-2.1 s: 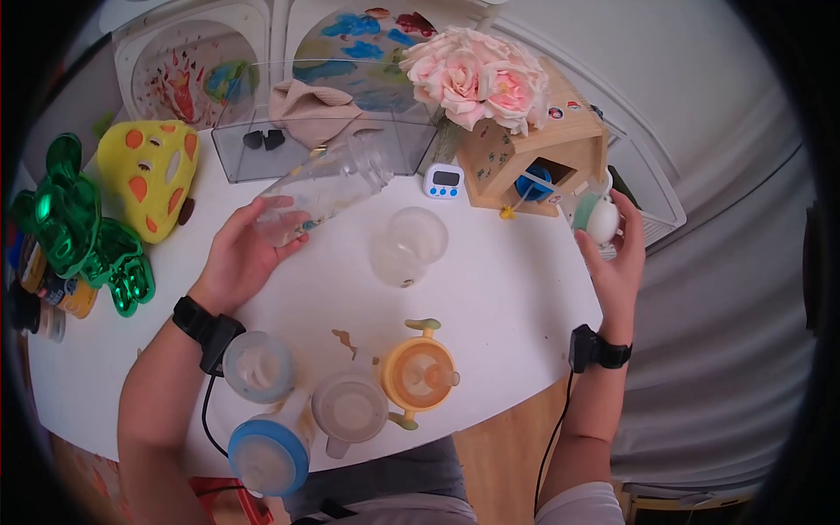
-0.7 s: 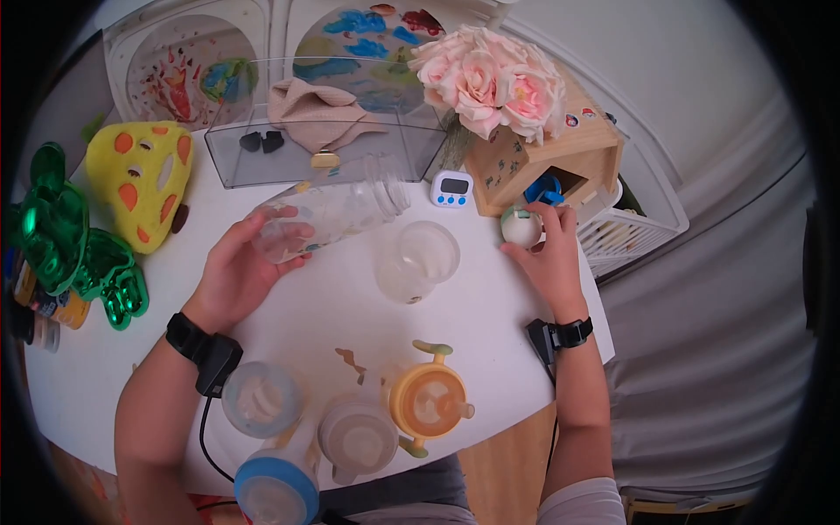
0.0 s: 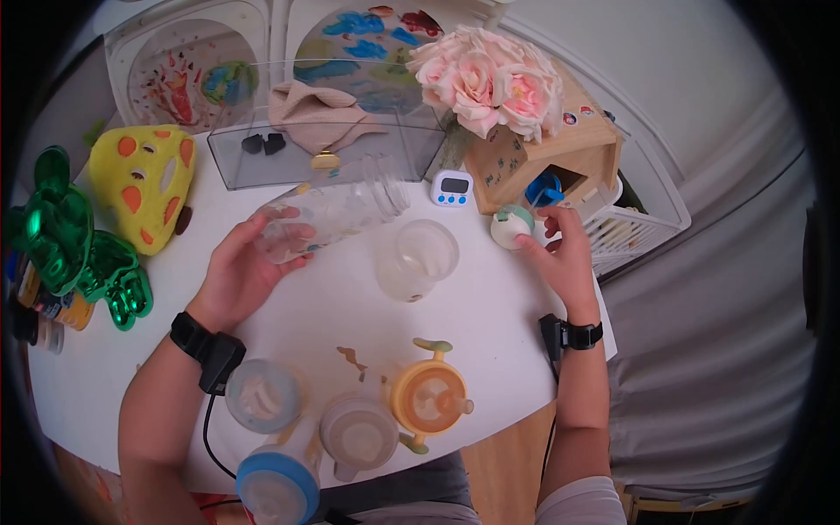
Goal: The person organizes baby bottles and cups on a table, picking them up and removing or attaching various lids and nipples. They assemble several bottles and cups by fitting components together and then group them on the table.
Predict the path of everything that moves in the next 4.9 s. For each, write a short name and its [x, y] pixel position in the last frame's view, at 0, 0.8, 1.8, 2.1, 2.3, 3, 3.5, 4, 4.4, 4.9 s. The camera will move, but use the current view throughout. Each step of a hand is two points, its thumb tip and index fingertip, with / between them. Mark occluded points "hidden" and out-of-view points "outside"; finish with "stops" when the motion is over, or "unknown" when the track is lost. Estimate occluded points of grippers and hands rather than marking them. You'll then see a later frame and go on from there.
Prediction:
tall clear bottle: [335, 210] [361, 220] [373, 263] stops
small amber bottle: [283, 400] [283, 400] [283, 400] [283, 400] [283, 400] [283, 400] [287, 367] [253, 260] [308, 189] [323, 155]
pale blue lid with clear cap: [262, 395] [262, 395] [262, 395] [262, 395] [262, 395] [262, 395] [275, 351] [241, 197] [335, 123] [435, 134]
bottle with blue and white handles: [297, 454] [297, 454] [297, 454] [288, 460] [292, 459] [295, 436] [301, 442] stops
bright blue nipple lid: [277, 488] [277, 488] [277, 488] [275, 481] [283, 481] [289, 453] [292, 463] stops
left hand: [255, 214]/[296, 211] [299, 280]/[311, 220] [306, 516]/[212, 414] [327, 481]/[248, 418] [332, 473]/[244, 402] [325, 472]/[281, 387] [276, 390]/[267, 315] [262, 283]/[261, 233] [299, 192]/[301, 160] [338, 213]/[322, 112]
right hand: [520, 239]/[540, 216] [383, 242]/[386, 116] [476, 277]/[464, 185] [506, 422]/[470, 367] [485, 437]/[431, 393] [467, 438]/[420, 414] [472, 438]/[427, 401] [499, 331]/[481, 283] [454, 152]/[444, 133] [423, 162]/[421, 111]

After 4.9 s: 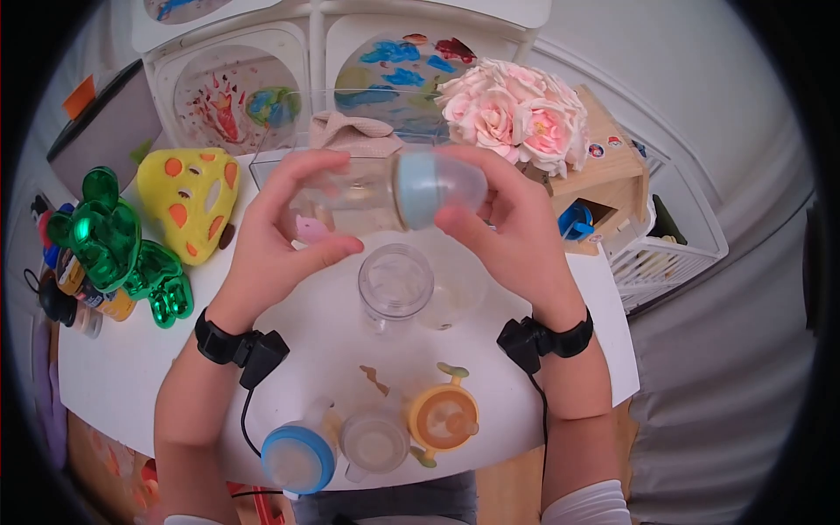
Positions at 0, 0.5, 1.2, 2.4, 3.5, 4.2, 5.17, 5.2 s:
small amber bottle: [344, 201] [328, 225] [329, 229] [305, 311] [245, 199] [293, 268] [316, 302] [316, 302]
pale blue lid with clear cap: [437, 188] [444, 220] [463, 212] [479, 296] [737, 314] [602, 275] [569, 269] [569, 269]
left hand: [359, 251]/[345, 159] [304, 189]/[323, 185] [327, 301]/[313, 185] [233, 258]/[347, 265] [150, 204]/[276, 178] [295, 311]/[302, 233] [295, 334]/[309, 276] [297, 334]/[310, 276]
right hand: [434, 208]/[436, 156] [446, 257]/[427, 191] [464, 251]/[452, 201] [445, 324]/[435, 315] [526, 312]/[637, 258] [582, 282]/[598, 249] [569, 279]/[582, 252] [569, 279]/[582, 252]

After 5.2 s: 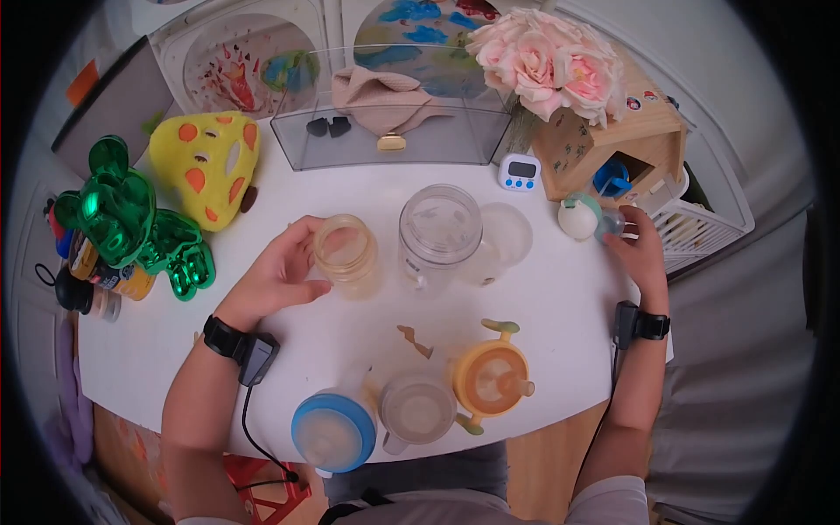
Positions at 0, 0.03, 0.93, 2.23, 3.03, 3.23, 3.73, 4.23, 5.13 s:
small amber bottle: [349, 256] [350, 256] [367, 256] stops
bottle with blue and white handles: [346, 409] [346, 409] [346, 409] hidden [256, 194] [263, 220] [203, 139] [167, 192] [323, 347]
bright blue nipple lid: [332, 432] [332, 432] [332, 432] hidden [408, 106] [405, 120] [684, 181] [656, 241] [637, 233]
left hand: [325, 294]/[340, 231] [327, 294]/[341, 231] [344, 291]/[346, 239] [332, 272]/[341, 242] [148, 241]/[226, 139] [180, 227]/[257, 193] [133, 190]/[217, 158] [150, 244]/[202, 139] [354, 407]/[335, 334]
right hand: [607, 237]/[620, 209] [608, 237]/[620, 210] [619, 220]/[626, 208] [355, 463]/[304, 435] [358, 158]/[401, 82] [362, 211]/[383, 85] [643, 206]/[663, 95] [645, 257]/[657, 219] [618, 339]/[631, 306]

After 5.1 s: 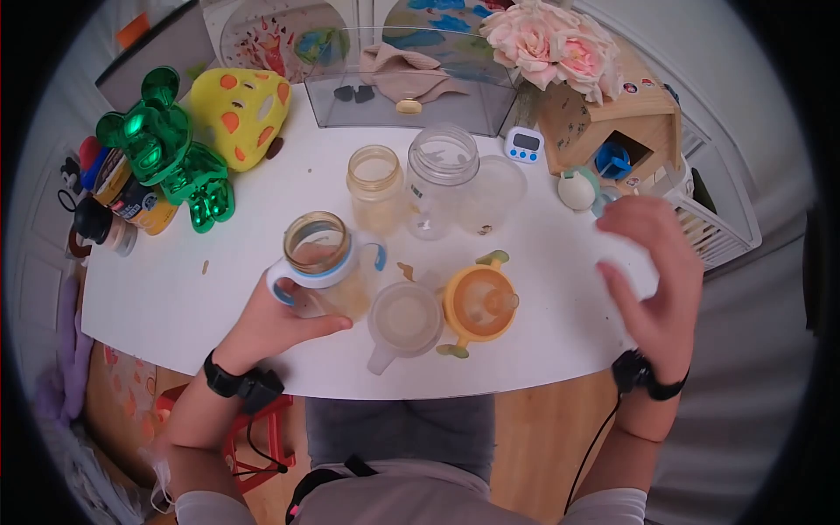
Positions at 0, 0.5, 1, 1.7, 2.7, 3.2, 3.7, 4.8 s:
bottle with blue and white handles: [325, 269] [364, 247] [369, 230] [362, 223] stops
bottle with gray handles: [404, 323] [404, 323] [388, 347] [432, 252] [466, 212] [472, 201] [450, 299] [365, 362]
gray lid with straw: [406, 319] [406, 319] [392, 331] [555, 166] [568, 100] [563, 110] [657, 96] [688, 193]
left hand: [346, 331]/[338, 258] [368, 302]/[345, 258] [368, 290]/[340, 246] [362, 422]/[330, 203] [447, 180]/[486, 222] [436, 184]/[476, 217] [391, 366]/[449, 282] [349, 407]/[360, 335]
right hand: [602, 266]/[610, 227] [431, 353]/[402, 327] [415, 359]/[364, 329] [549, 289]/[557, 16] [640, 197]/outside [616, 174]/[538, 2] [721, 148]/[650, 12] [689, 204]/[704, 196]

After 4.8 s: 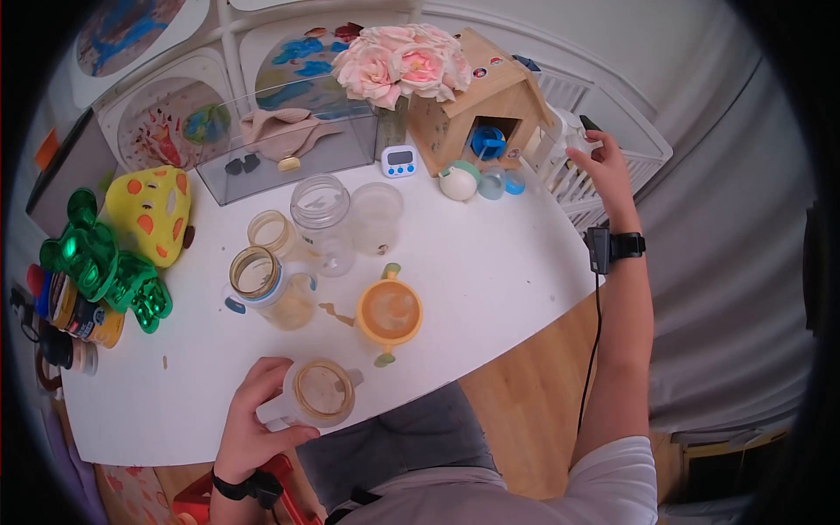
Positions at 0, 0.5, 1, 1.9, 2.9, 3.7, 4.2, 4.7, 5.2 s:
bottle with gray handles: [315, 394] [298, 384] [304, 371] [321, 327] [316, 313] [316, 313] [316, 305] [316, 292] [315, 284]
gray lid with straw: [567, 142] [527, 200] [492, 207] hidden [490, 208] stops
left hand: [320, 437]/[304, 374] [318, 421]/[298, 375] [321, 403]/[299, 361] [328, 364]/[302, 334] [258, 332]/[218, 289] [303, 390]/[291, 363] [313, 358]/[310, 354] [312, 352]/[307, 332] [326, 363]/[341, 345]
right hand: [568, 151]/[584, 138] [512, 212]/[532, 180] [490, 227]/[498, 186] [468, 258]/[466, 212] [425, 200]/[377, 268] [370, 249]/[359, 282] [445, 350]/[380, 277] [419, 339]/[361, 282] [417, 337]/[361, 285]

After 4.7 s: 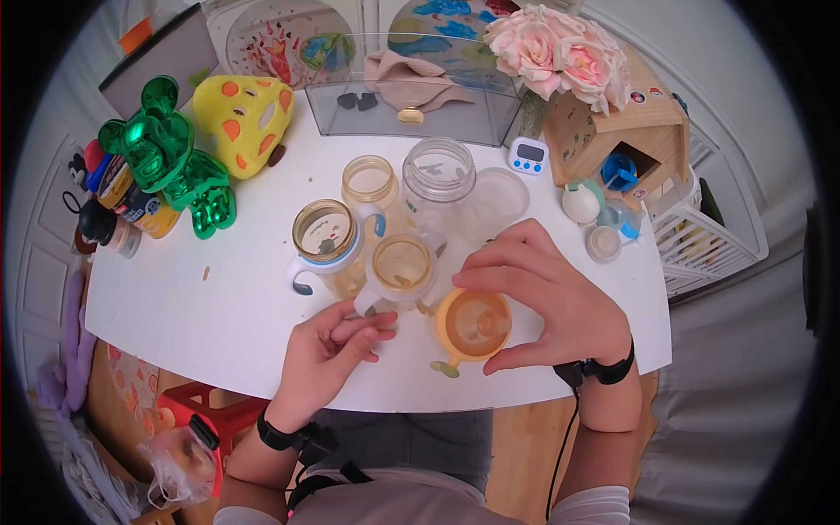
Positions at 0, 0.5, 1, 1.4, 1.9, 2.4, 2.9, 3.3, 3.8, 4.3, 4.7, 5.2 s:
orange-lidded bottle with green handles: [474, 323] [472, 324] [472, 325] [470, 333] [457, 345] [455, 359] [459, 334] [455, 344] [451, 342] [457, 332] [464, 328] [454, 333]
left hand: [370, 327]/[373, 302] [381, 346]/[404, 330] [390, 354]/[414, 308] [417, 390]/[426, 326] [466, 400]/[448, 318] [443, 428]/[450, 355] [426, 424]/[414, 323] [394, 388]/[415, 326] [431, 415]/[408, 311] [384, 354]/[431, 324] [423, 420]/[417, 318] [423, 410]/[419, 326]
right hand: [492, 364]/[461, 282] [491, 361]/[460, 286] [491, 360]/[462, 287] [481, 373]/[456, 296] [457, 395]/[443, 303] [463, 412]/[439, 324] [490, 386]/[453, 261] [487, 391]/[463, 266] [481, 386]/[457, 266] [483, 387]/[457, 264] [481, 389]/[461, 274] [474, 382]/[464, 288]

